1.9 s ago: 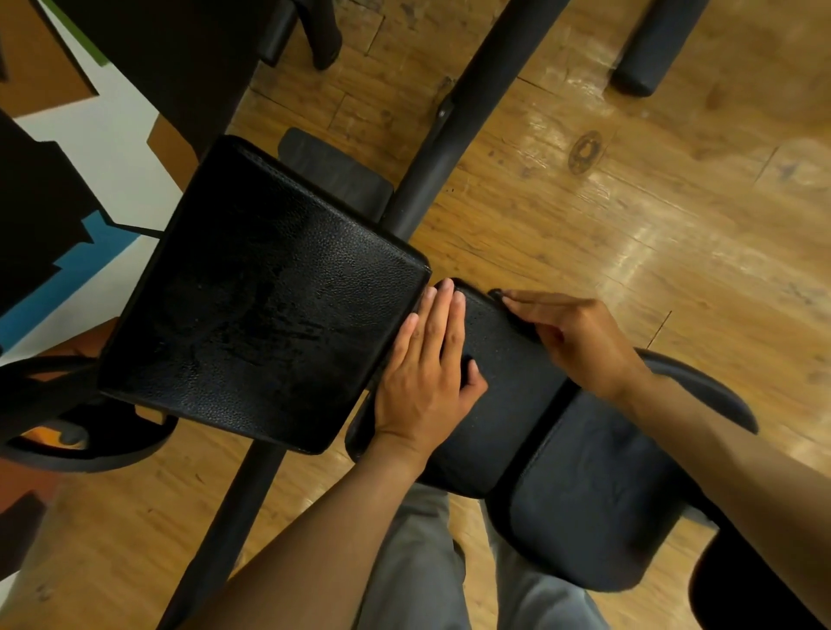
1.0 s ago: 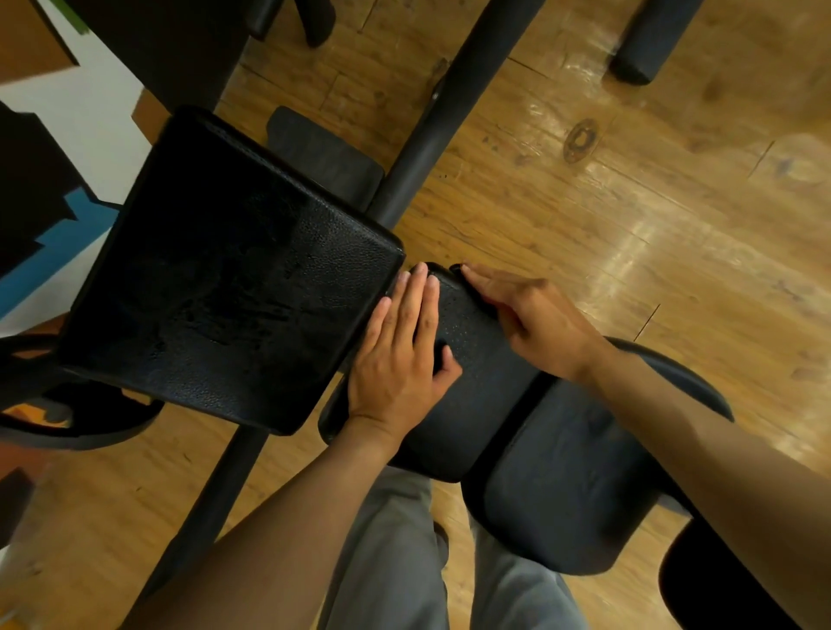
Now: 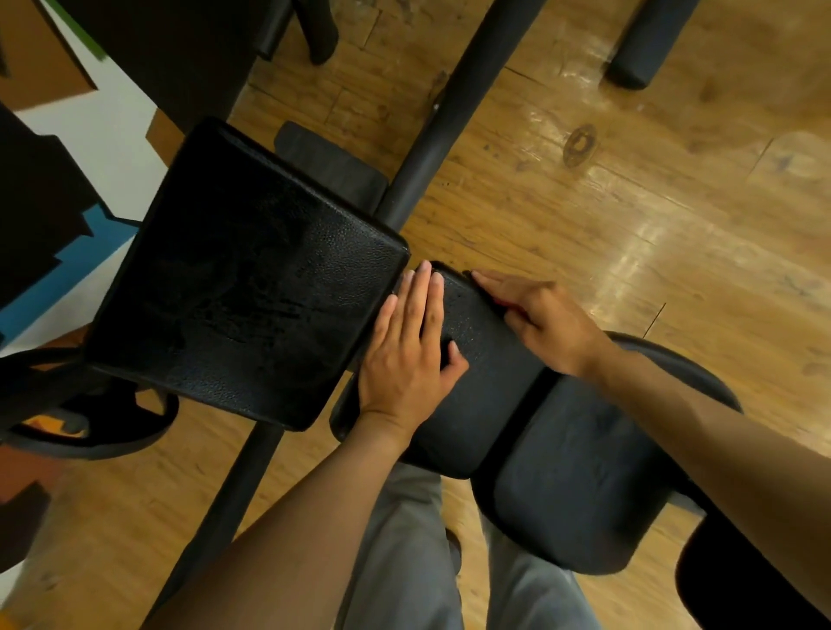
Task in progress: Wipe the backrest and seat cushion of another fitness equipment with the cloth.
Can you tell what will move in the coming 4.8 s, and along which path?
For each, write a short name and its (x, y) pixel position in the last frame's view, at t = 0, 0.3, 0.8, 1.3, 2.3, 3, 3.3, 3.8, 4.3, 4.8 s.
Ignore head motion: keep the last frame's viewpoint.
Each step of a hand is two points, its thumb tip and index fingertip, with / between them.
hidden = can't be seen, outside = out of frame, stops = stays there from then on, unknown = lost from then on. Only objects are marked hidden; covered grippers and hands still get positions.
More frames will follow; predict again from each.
small black and pink cloth: (480, 284) (520, 313) (492, 293) (485, 289) (553, 332) (698, 369) (719, 390) (723, 394) (593, 335) (670, 351)
left hand: (444, 335)/(425, 271) (444, 336)/(424, 273) (446, 335)/(425, 271) (443, 338)/(424, 271) (493, 372)/(507, 308) (601, 382)/(600, 325) (609, 383)/(602, 326) (599, 398)/(603, 336) (582, 425)/(566, 362) (599, 413)/(588, 343)
right hand: (518, 317)/(479, 280) (543, 335)/(510, 298) (516, 315)/(484, 283) (507, 314)/(478, 277) (574, 353)/(544, 325) (723, 395)/(697, 364) (732, 419)/(717, 381) (736, 416)/(714, 385) (616, 349)/(585, 318) (691, 371)/(666, 342)

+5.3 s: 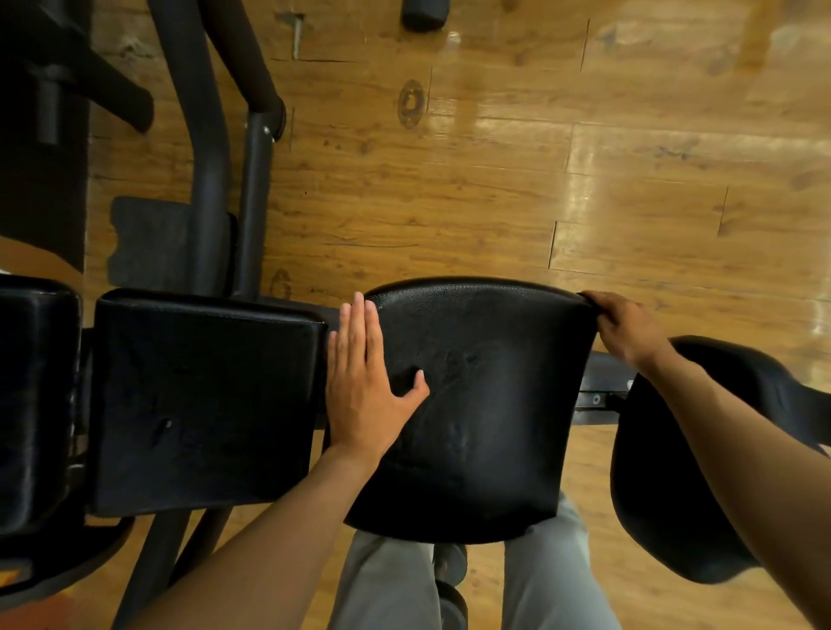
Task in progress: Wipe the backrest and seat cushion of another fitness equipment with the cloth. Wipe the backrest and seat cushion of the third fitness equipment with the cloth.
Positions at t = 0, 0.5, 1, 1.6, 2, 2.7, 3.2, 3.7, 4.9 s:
small black and pink cloth: (591, 303) (436, 280) (449, 277) (578, 296) (423, 281) (525, 280) (590, 285) outside hidden
left hand: (418, 369)/(360, 304) (414, 375)/(351, 311) (413, 376)/(348, 314) (414, 375)/(350, 315) (414, 375)/(352, 314) (411, 379)/(356, 326) (474, 389)/(463, 325) outside unknown
right hand: (601, 319)/(582, 298) (462, 292)/(428, 269) (477, 291)/(445, 268) (592, 317)/(574, 291) (451, 298)/(416, 272) (545, 297)/(522, 278) (613, 329)/(598, 282) outside unknown

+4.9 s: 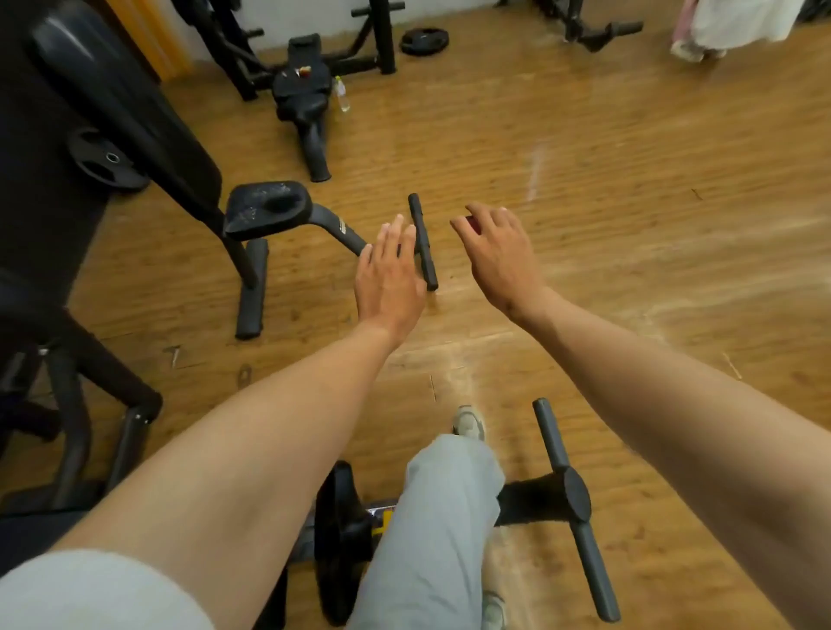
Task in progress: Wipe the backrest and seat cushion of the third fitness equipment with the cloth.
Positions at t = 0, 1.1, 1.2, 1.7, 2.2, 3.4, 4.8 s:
small black and pink cloth: (474, 225) (288, 88) (283, 103) (276, 165) (301, 190) (281, 186) (264, 183)
left hand: (415, 280)/(408, 225) (272, 115)/(248, 90) (269, 130)/(247, 109) (276, 190)/(257, 177) (293, 206)/(266, 199) stops
right hand: (489, 256)/(467, 225) (306, 94)/(291, 90) (301, 107)/(287, 105) (283, 165)/(283, 171) (306, 203)/(290, 195) (289, 192)/(274, 189) (269, 190)/(255, 185)

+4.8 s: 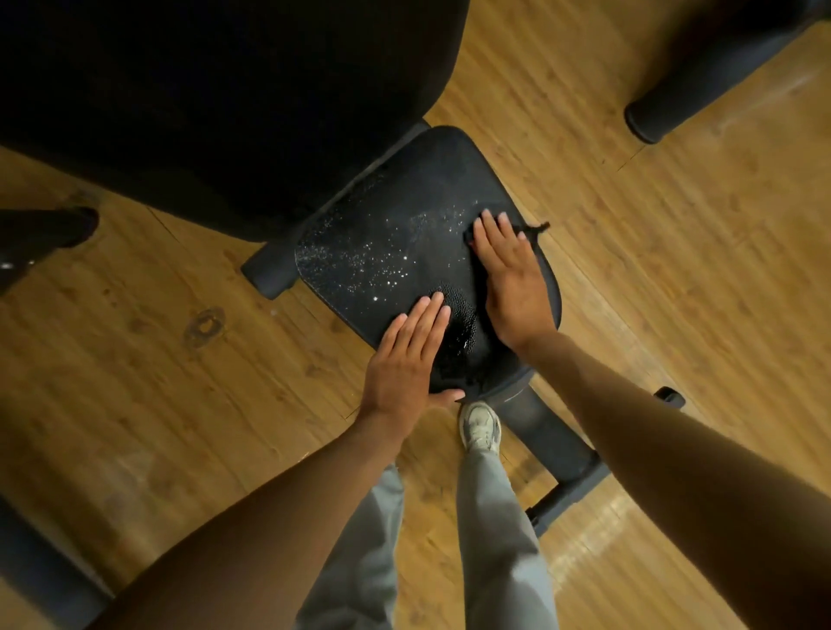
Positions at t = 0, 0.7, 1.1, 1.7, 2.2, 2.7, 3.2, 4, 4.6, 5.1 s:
small black and pink cloth: (501, 238) (473, 185) (477, 212) (452, 166) (435, 131) (393, 167) (326, 231) (354, 280) (362, 257) (413, 204)
left hand: (466, 387)/(437, 301) (468, 334)/(427, 293) (468, 336)/(424, 297) (482, 364)/(407, 312) (490, 366)/(412, 307) (492, 366)/(412, 306) (490, 366)/(414, 306) (476, 381)/(411, 341) stops
right hand: (490, 266)/(482, 217) (481, 219)/(466, 166) (471, 228)/(460, 193) (459, 190)/(445, 144) (439, 138)/(423, 104) (416, 185)/(374, 162) (349, 241)/(302, 228) (381, 290)/(331, 296) (404, 251)/(343, 259) (452, 226)/(395, 207)

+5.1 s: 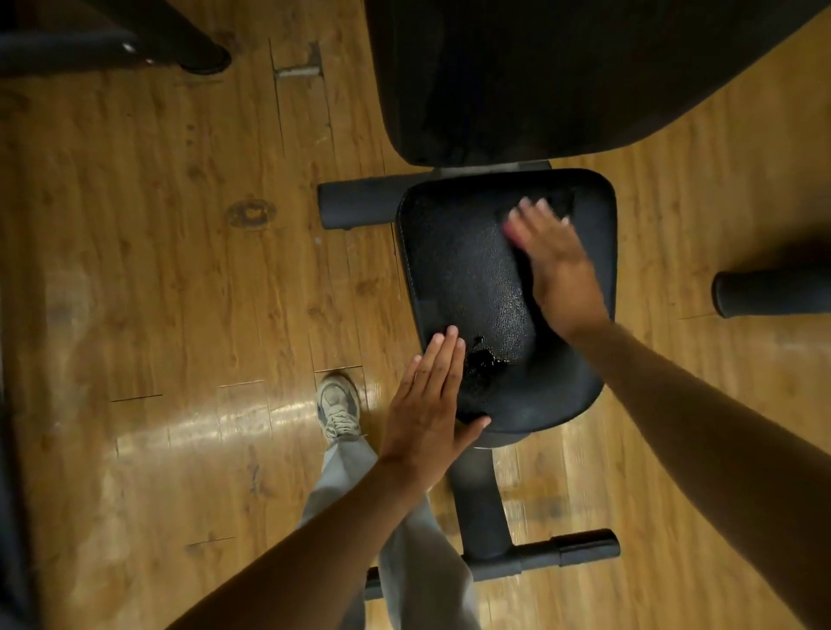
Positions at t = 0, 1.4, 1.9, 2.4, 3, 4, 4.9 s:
small black and pink cloth: (532, 223) (446, 300) (449, 324) (600, 306) (510, 231) (587, 210) (561, 330)
left hand: (485, 412)/(452, 340) (383, 293)/(444, 229) (392, 311)/(453, 260) (419, 326)/(455, 260) (453, 366)/(405, 283) (461, 381)/(416, 312) (481, 343)/(453, 278)
right hand: (550, 265)/(518, 214) (441, 348)/(416, 297) (432, 370)/(412, 323) (584, 329)/(611, 286) (474, 259)/(474, 208) (587, 243)/(590, 186) (549, 362)/(555, 310)

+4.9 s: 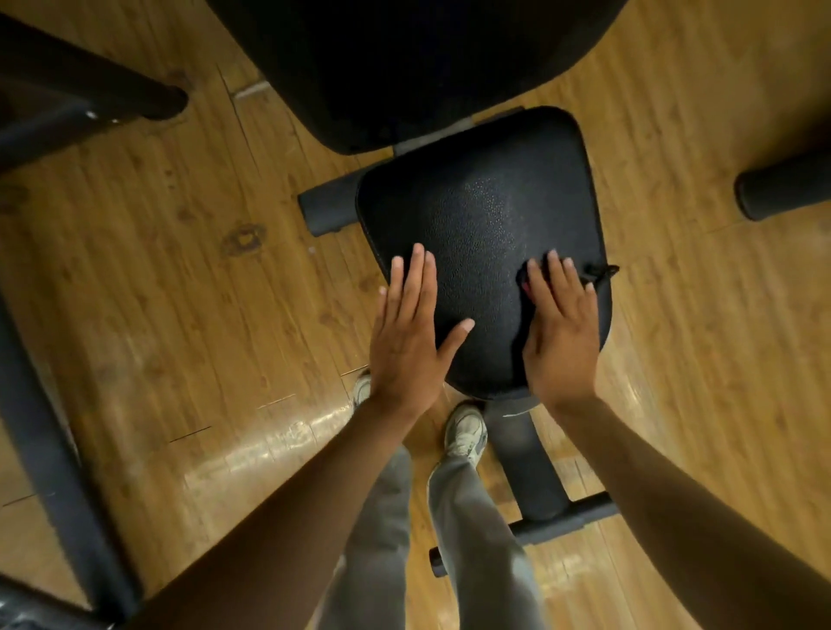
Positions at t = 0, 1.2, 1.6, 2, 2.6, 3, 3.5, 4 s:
small black and pink cloth: (551, 282) (557, 193) (426, 207) (487, 176) (514, 348) (535, 320) (623, 255) hidden
left hand: (467, 315)/(424, 257) (443, 266)/(416, 224) (416, 296)/(384, 252) (417, 297)/(385, 252) (434, 309)/(419, 256) (441, 324)/(425, 267) (484, 352)/(505, 208) unknown
right hand: (547, 317)/(539, 262) (554, 223)/(559, 171) (434, 240)/(391, 208) (489, 199)/(481, 145) (516, 387)/(484, 342) (530, 355)/(526, 298) (628, 343)/(612, 235) unknown

